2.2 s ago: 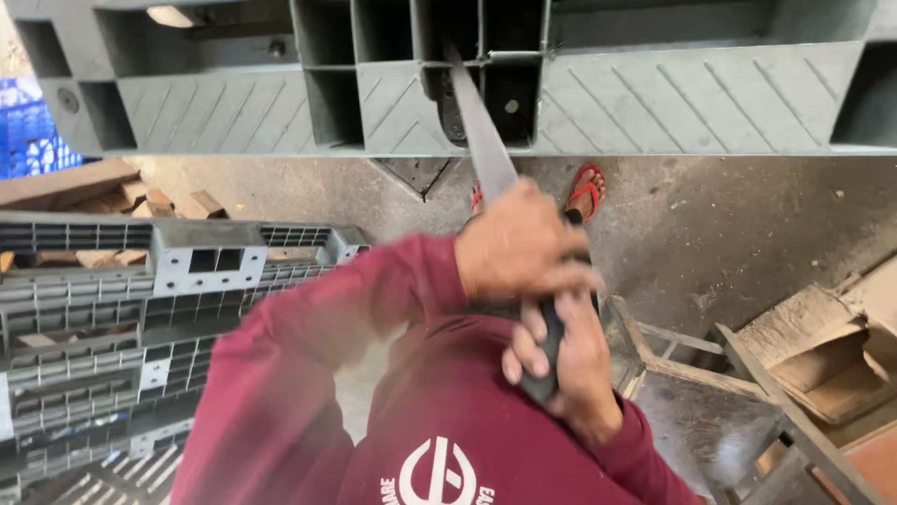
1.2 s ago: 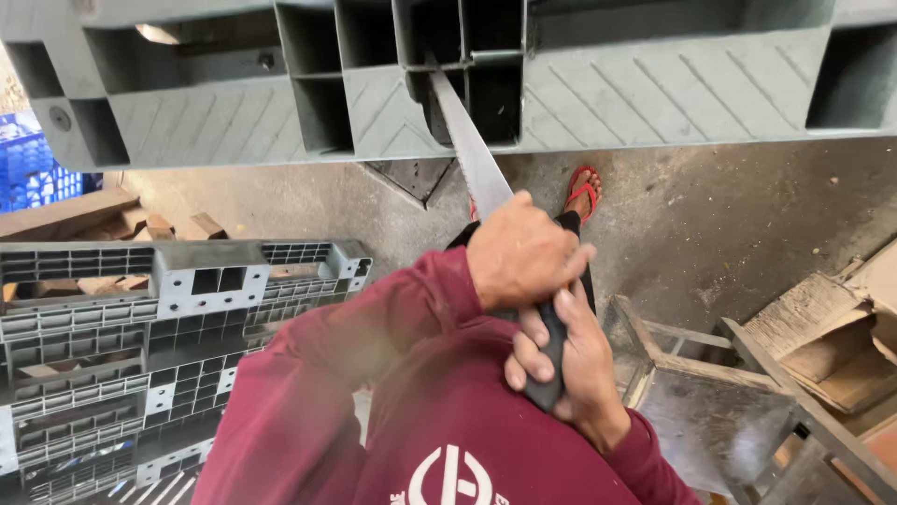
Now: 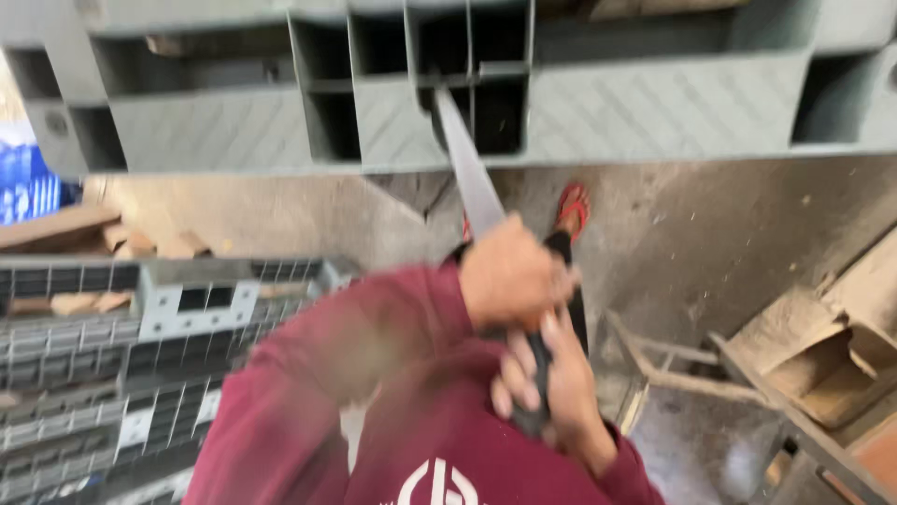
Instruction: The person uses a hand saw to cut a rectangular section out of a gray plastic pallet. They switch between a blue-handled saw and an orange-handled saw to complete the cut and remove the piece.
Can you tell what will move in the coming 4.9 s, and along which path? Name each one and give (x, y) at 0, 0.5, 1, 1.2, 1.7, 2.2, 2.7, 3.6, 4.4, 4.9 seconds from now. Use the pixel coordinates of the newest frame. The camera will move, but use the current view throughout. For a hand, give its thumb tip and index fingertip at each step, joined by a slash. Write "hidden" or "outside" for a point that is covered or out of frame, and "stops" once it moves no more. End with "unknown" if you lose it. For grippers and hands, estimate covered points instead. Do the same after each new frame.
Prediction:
orange-handled hand saw: (493, 236) (491, 208) (482, 192) (487, 222) (492, 251) (552, 272) (548, 256) (473, 265) (475, 250) (462, 228)
left hand: (564, 271)/(540, 268) (561, 266)/(555, 262) (555, 260)/(540, 256) (576, 295)/(541, 300) (576, 291)/(535, 296) (585, 288)/(596, 271) (393, 109)/(350, 94) (392, 50)/(385, 43) (384, 35)/(378, 39) (382, 40)/(381, 40)
right hand: (548, 296)/(530, 283) (546, 292)/(529, 276) (542, 291)/(526, 279) (545, 303)/(530, 279) (550, 329)/(536, 300) (609, 364)/(599, 301) (603, 326)/(590, 268) (512, 318)/(513, 266) (516, 287)/(514, 245) (494, 273)/(491, 237)

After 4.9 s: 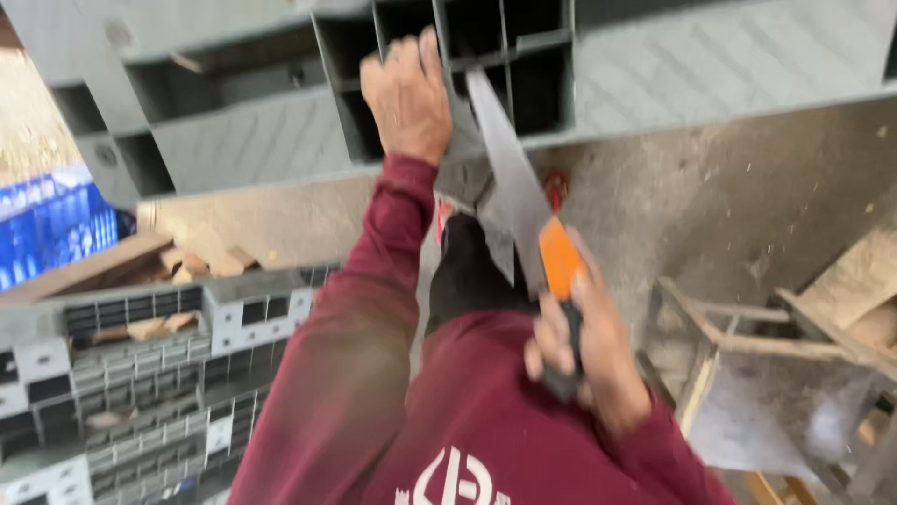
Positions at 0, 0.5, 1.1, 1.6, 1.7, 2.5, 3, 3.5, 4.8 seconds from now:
orange-handled hand saw: (534, 224) (529, 219) (600, 247) (513, 235) (504, 221) (457, 30) (462, 23) (452, 43) (544, 247)
left hand: (429, 41)/(425, 41) (425, 27)/(418, 43) (412, 26)/(403, 13) (545, 200)/(512, 187) (537, 165)/(533, 163) outside outside outside (592, 214)/(547, 191)
right hand: (578, 268)/(564, 229) (582, 279)/(568, 241) (640, 366)/(657, 300) (544, 402)/(570, 302) (593, 451)/(592, 329) outside/(386, 25) outside (354, 21)/(437, 13) (518, 423)/(610, 347)

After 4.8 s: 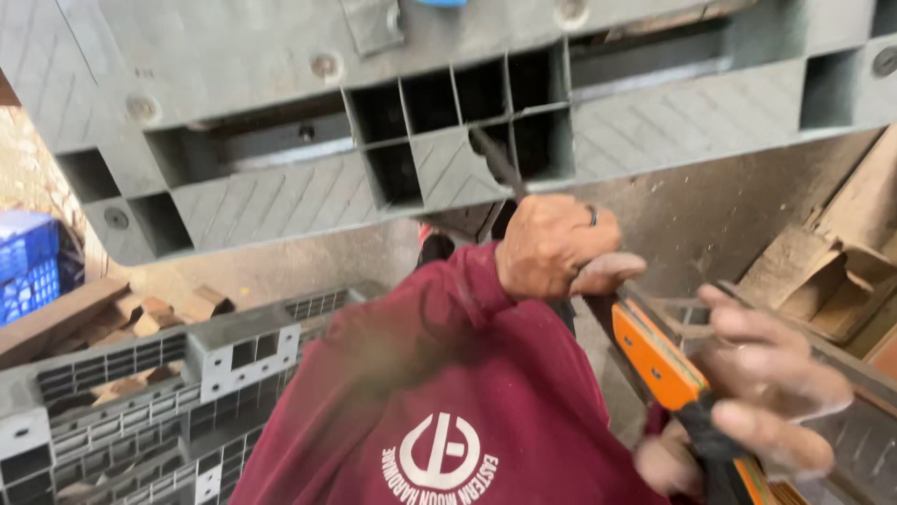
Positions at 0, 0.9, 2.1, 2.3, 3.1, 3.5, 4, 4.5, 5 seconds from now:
orange-handled hand saw: (614, 311) (547, 289) (502, 235) (532, 274) (526, 280) (516, 282) (488, 231) (534, 299) (506, 277)
left hand: (634, 278)/(591, 259) (452, 128)/(473, 118) (450, 109)/(466, 104) (450, 112)/(461, 110) (452, 111)/(497, 81) (450, 110)/(489, 80) (453, 107)/(475, 90) (449, 115)/(471, 98) (451, 98)/(473, 79)
right hand: (639, 452)/(701, 391) (600, 428)/(615, 366) (552, 347)/(560, 304) (569, 388)/(584, 316) (536, 389)/(560, 322) (525, 401)/(552, 333) (502, 346)/(513, 295) (533, 412)/(553, 345) (510, 394)/(525, 321)

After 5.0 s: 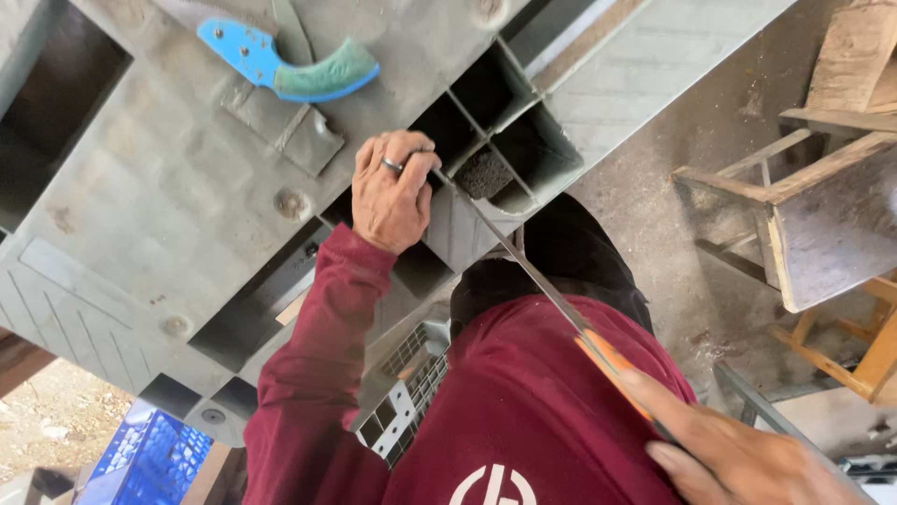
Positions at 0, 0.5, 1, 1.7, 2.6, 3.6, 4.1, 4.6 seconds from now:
orange-handled hand saw: (575, 320) (590, 309) (530, 250) (534, 284) (640, 256) (778, 222) (406, 30) (505, 72)
small blue-handled saw: (245, 52) (245, 52) (245, 52) (245, 52) (245, 52) (245, 52) (245, 52) (363, 111)
left hand: (421, 166)/(432, 144) (422, 170)/(430, 151) (428, 174)/(432, 160) (420, 165)/(426, 152) (413, 159)/(401, 129) (389, 179)/(355, 160) (392, 181)/(349, 166) (385, 174)/(345, 162)
right hand: (644, 447)/(620, 360) (657, 439)/(643, 356) (614, 375)/(595, 300) (614, 414)/(585, 325) (752, 306)/(706, 257) (849, 293)/(823, 221) (453, 99)/(421, 63) unknown

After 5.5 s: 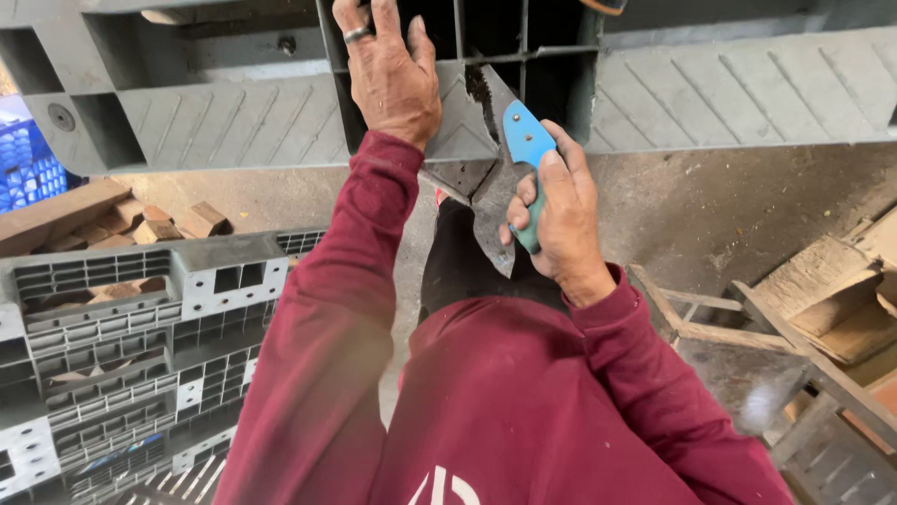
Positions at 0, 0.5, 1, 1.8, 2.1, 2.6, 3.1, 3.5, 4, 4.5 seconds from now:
small blue-handled saw: (524, 137) (515, 150) (525, 153) (527, 202) (523, 158) (509, 123) (505, 148) (490, 143) (646, 186) (584, 240)
left hand: (419, 13)/outside (414, 22)/outside (418, 21)/outside (422, 32)/outside (420, 24)/outside (417, 21)/outside (414, 20)/outside (420, 25)/outside (413, 15)/outside unknown
right hand: (552, 160)/(546, 129) (537, 159)/(534, 128) (544, 173)/(540, 136) (536, 234)/(541, 188) (527, 207)/(534, 162) (514, 156)/(510, 111) (511, 201)/(516, 147) (488, 200)/(489, 143) (631, 239)/(651, 185) (593, 310)/(611, 259)

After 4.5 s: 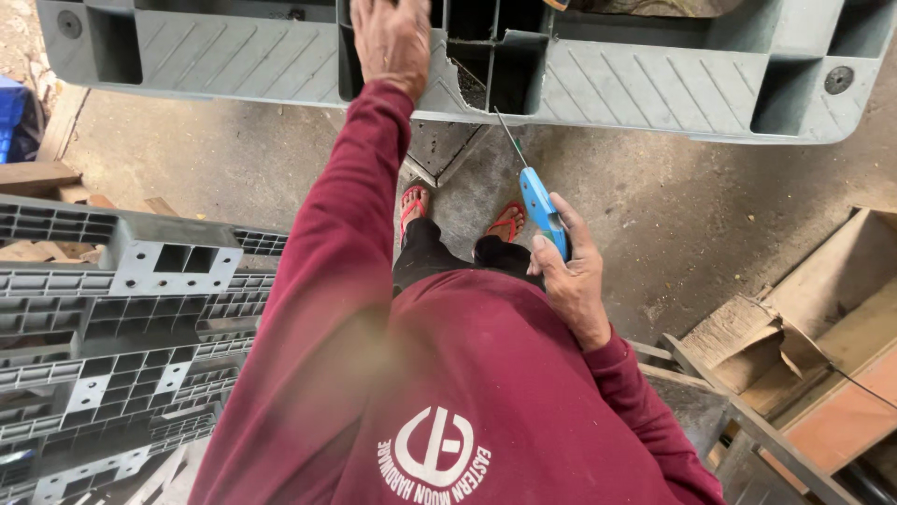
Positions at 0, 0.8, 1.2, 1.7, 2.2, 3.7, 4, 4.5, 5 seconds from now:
orange-handled hand saw: (556, 4) (556, 4) (556, 4) (556, 4) (556, 4) (533, 222) (524, 218) (514, 181) (521, 191)
small blue-handled saw: (535, 196) (505, 115) (502, 121) (508, 95) outside hidden hidden hidden hidden
right hand: (538, 241)/(557, 196) (511, 174)/(502, 131) (510, 182)/(507, 146) (525, 145)/(514, 95) outside (569, 306)/(548, 268) (552, 306)/(535, 266) (541, 281)/(526, 240) (553, 282)/(537, 234)

